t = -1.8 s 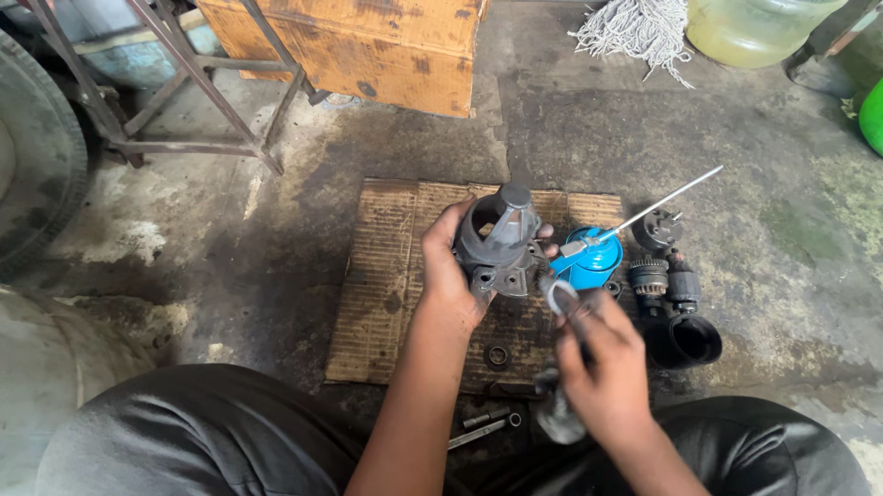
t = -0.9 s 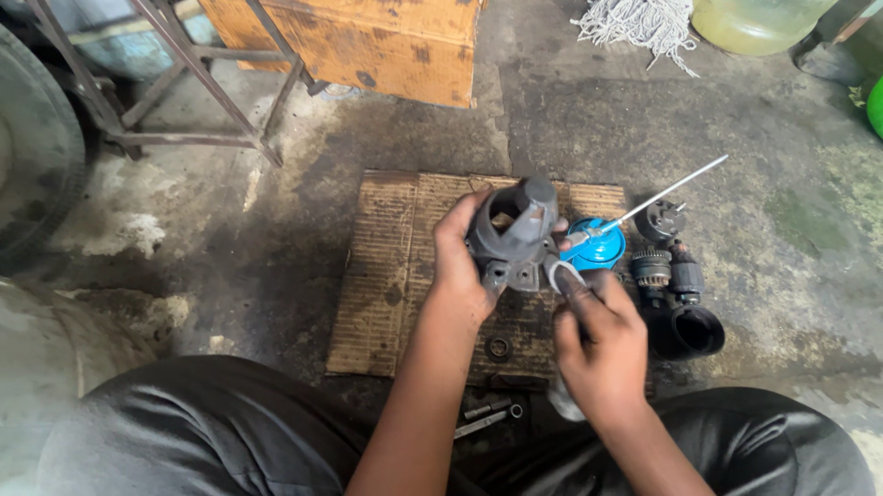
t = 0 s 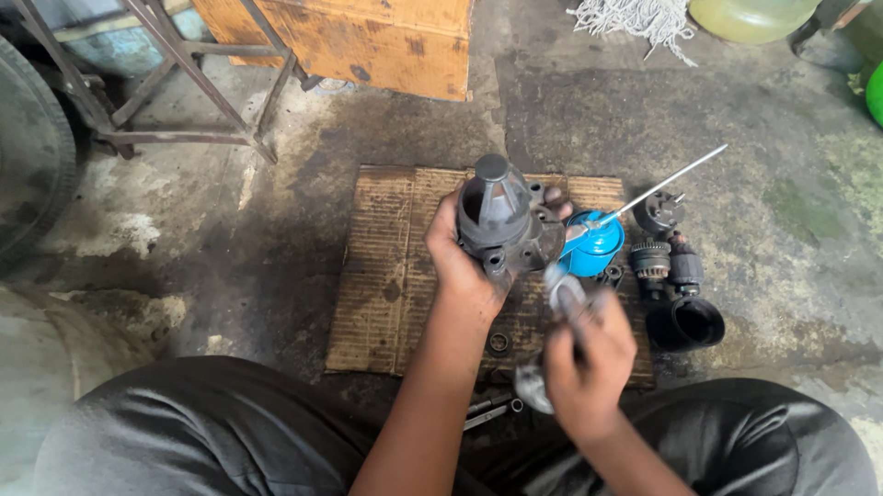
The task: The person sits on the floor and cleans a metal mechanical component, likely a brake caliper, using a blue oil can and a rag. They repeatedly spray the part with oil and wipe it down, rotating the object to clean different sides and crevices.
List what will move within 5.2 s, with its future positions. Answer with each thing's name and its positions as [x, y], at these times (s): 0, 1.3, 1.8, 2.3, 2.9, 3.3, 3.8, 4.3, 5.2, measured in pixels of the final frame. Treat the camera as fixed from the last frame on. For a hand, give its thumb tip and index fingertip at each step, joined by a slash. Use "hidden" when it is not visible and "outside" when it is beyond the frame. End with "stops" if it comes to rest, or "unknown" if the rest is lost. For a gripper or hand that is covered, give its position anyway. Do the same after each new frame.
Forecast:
gray metal motor housing: [501, 218] [490, 222] [502, 223] [499, 225] [489, 225] [525, 228] [503, 221] [510, 218] [501, 222]
dirty gray rag: [549, 338] [529, 275] [558, 260] [550, 291] [540, 280] [555, 284] [542, 283] [545, 336] [561, 344]
left hand: [454, 185]/[505, 175] [444, 186]/[482, 161] [454, 192]/[495, 168] [453, 190]/[495, 166] [433, 196]/[495, 173] [467, 197]/[506, 179] [454, 199]/[500, 178] [460, 193]/[499, 174] [453, 205]/[500, 182]
right hand: [564, 320]/[560, 286] [541, 318]/[518, 269] [567, 300]/[551, 247] [556, 323]/[547, 275] [556, 314]/[539, 274] [558, 305]/[557, 264] [564, 319]/[539, 277] [566, 291]/[552, 263] [574, 310]/[551, 267]

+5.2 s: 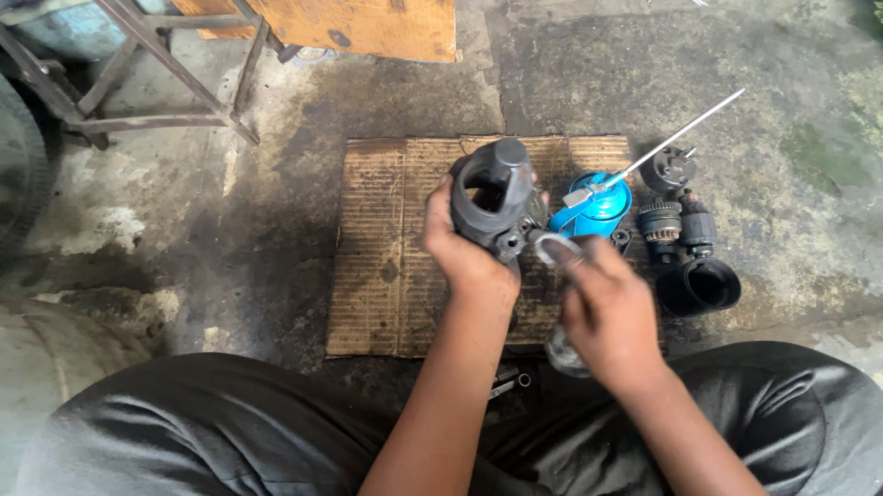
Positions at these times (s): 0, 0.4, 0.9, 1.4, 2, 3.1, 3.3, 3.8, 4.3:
gray metal motor housing: [494, 197] [501, 198] [550, 182] [503, 178] [444, 176] [481, 185] [480, 185] [525, 202] [490, 184]
dirty gray rag: [563, 324] [557, 330] [543, 344] [539, 335] [518, 330] [531, 255] [530, 336] [553, 321] [562, 303]
left hand: [441, 182]/[490, 153] [448, 173]/[503, 145] [502, 168]/[510, 124] [435, 163]/[483, 147] [389, 175]/[445, 144] [419, 163]/[481, 128] [421, 165]/[481, 127] [468, 156]/[542, 147] [434, 147]/[499, 126]
right hand: [575, 287]/[549, 242] [573, 294]/[540, 246] [558, 281]/[543, 252] [548, 286]/[518, 241] [529, 279]/[505, 239] [540, 274]/[540, 218] [546, 286]/[544, 226] [582, 274]/[570, 220] [588, 291]/[567, 241]

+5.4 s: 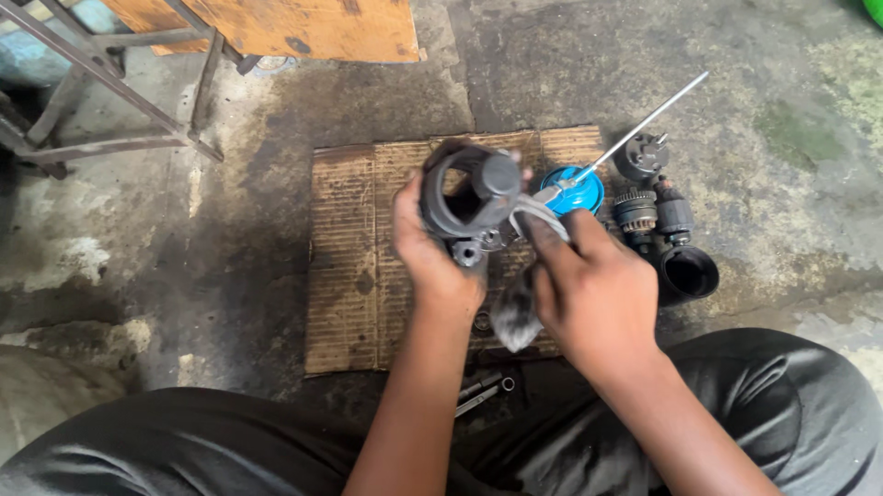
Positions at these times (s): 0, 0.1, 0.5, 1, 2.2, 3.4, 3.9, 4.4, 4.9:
gray metal motor housing: [470, 198] [491, 198] [467, 194] [448, 194] [472, 207] [456, 201] [474, 207] stops
dirty gray rag: [519, 300] [523, 285] [521, 319] [508, 332] [518, 314] [513, 260] [516, 330] [519, 301] [509, 281]
left hand: [414, 181]/[471, 150] [423, 176]/[465, 150] [399, 176]/[445, 142] [372, 186]/[466, 140] [393, 189]/[472, 144] [369, 186]/[456, 132] [387, 188]/[472, 144] [390, 189]/[490, 142] [395, 191]/[496, 148]
right hand: [546, 271]/[534, 225] [534, 266]/[531, 237] [560, 291]/[534, 243] [540, 306]/[523, 262] [532, 319]/[531, 245] [520, 314]/[505, 257] [523, 305]/[534, 234] [513, 316]/[530, 238] [516, 320]/[510, 265]

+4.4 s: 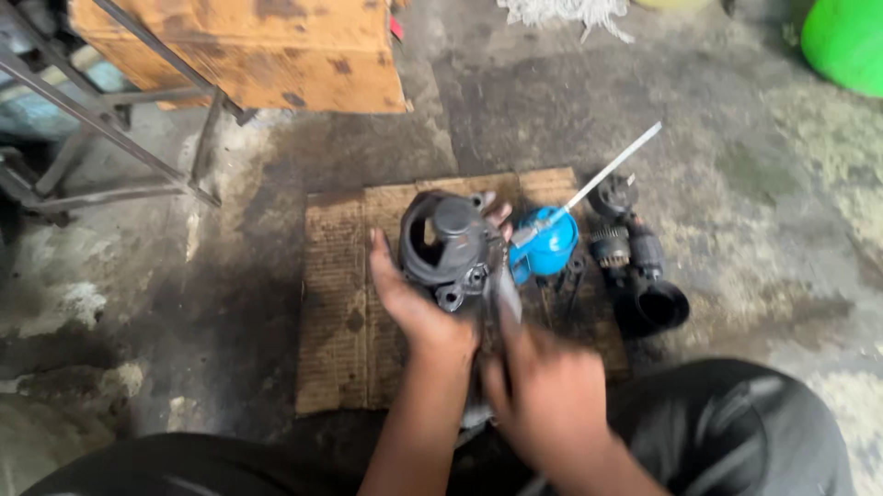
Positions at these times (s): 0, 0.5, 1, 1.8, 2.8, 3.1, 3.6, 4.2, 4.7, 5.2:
gray metal motor housing: [448, 245] [449, 245] [460, 239] [430, 235] [462, 241] [474, 241] [453, 239] [461, 241] [479, 233] [451, 236]
dirty gray rag: [497, 338] [487, 319] [507, 294] [536, 320] [528, 366] [525, 293] [540, 332] [507, 345] [512, 349] [565, 288]
left hand: [372, 238]/[462, 192] [378, 239]/[469, 196] [387, 242]/[439, 200] [359, 236]/[429, 183] [391, 235]/[442, 199] [397, 230]/[446, 203] [390, 235]/[459, 186] [381, 240]/[428, 202] [407, 233]/[457, 206] [375, 228]/[467, 190]
right hand: [493, 352]/[504, 277] [496, 356]/[487, 303] [514, 329]/[514, 273] [550, 337]/[530, 291] [561, 302]/[539, 284] [540, 328]/[524, 292] [565, 306]/[543, 288] [525, 336]/[503, 293] [524, 337]/[498, 287] [602, 273]/[599, 215]

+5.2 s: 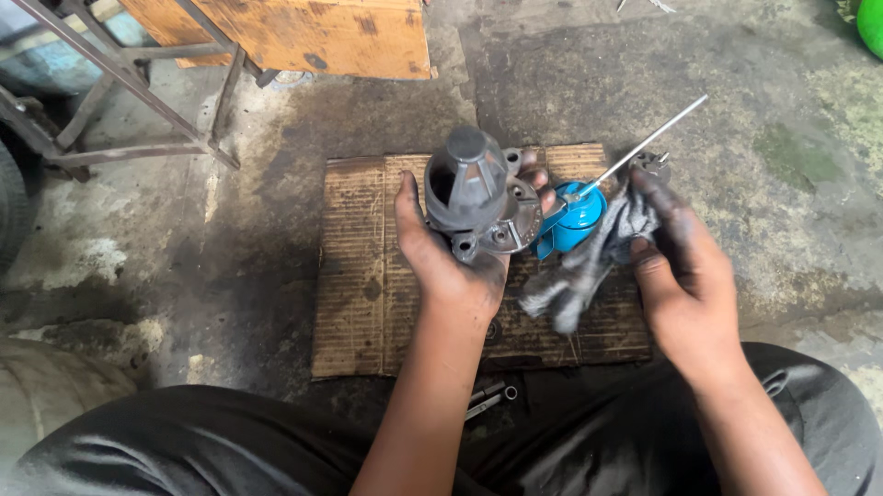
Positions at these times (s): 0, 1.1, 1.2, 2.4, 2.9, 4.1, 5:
gray metal motor housing: [479, 194] [495, 216] [476, 213] [479, 199] [496, 199] [502, 209] [549, 287]
dirty gray rag: [593, 256] [518, 297] [509, 312] [501, 318] [519, 321] [548, 266] [657, 286]
left hand: [399, 181]/[499, 146] [412, 189]/[468, 157] [401, 195]/[461, 157] [398, 194]/[457, 142] [427, 197]/[476, 152] [423, 193]/[485, 153] [476, 175]/[624, 227]
right hand: [635, 243]/[638, 181] [536, 326]/[530, 255] [541, 332]/[523, 276] [552, 326]/[516, 269] [563, 307]/[538, 228] [566, 315]/[573, 226] [712, 241]/[719, 190]

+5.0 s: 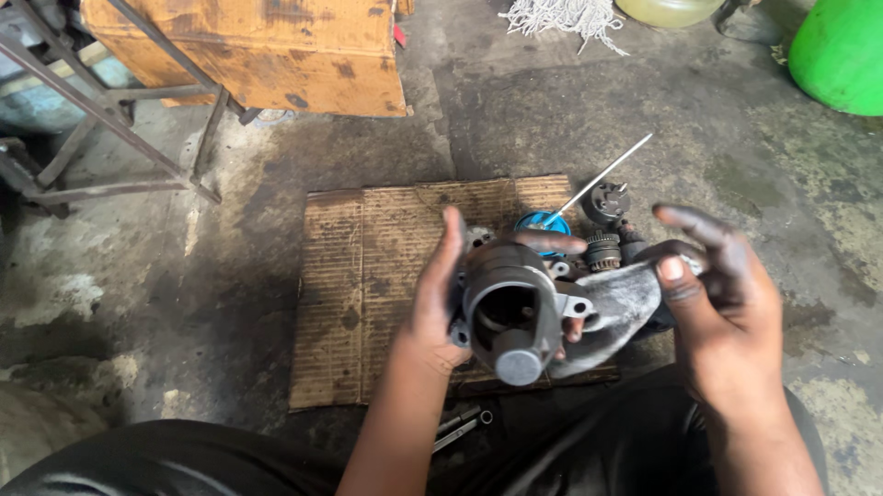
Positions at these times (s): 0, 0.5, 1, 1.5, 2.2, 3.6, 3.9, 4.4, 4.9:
gray metal motor housing: [513, 309] [479, 279] [480, 267] [464, 271] [468, 288] [423, 253] [419, 255] [430, 264] [437, 252]
dirty gray rag: [617, 306] [570, 290] [565, 250] [565, 307] [462, 358] [527, 348] [584, 299] [536, 299] [549, 358]
left hand: [444, 205]/[580, 252] [381, 187]/[528, 201] [390, 177]/[517, 210] [383, 174]/[493, 221] [385, 182]/[507, 240] [332, 178]/[421, 198] [334, 181]/[430, 199] [341, 185]/[460, 207] [356, 196]/[456, 195]
right hand: [662, 264]/[667, 217] [590, 328]/[560, 300] [580, 286]/[559, 277] [589, 287]/[579, 281] [515, 328]/[514, 271] [569, 356]/[555, 322] [680, 287]/[646, 261] [538, 340]/[536, 306] [547, 318]/[525, 302]

